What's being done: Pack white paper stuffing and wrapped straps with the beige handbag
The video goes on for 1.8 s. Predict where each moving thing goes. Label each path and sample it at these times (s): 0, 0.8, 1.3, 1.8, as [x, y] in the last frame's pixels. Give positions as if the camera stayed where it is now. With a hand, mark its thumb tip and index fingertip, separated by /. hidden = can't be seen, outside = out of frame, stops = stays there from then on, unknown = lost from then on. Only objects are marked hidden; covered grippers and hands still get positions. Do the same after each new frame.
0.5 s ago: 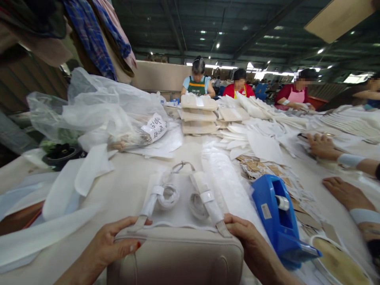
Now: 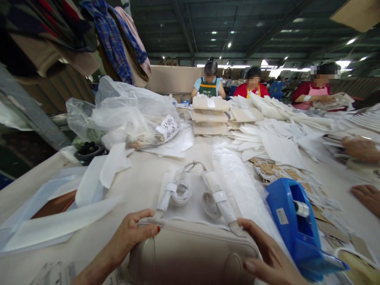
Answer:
beige handbag with wrapped straps: [194, 255] [188, 245] [189, 243] [195, 245]
left hand: [160, 226]/[159, 226] [165, 206]/[158, 208] [160, 208]/[160, 203] [201, 174]/[199, 170]
right hand: [242, 250]/[234, 226] [216, 218]/[220, 214] stops

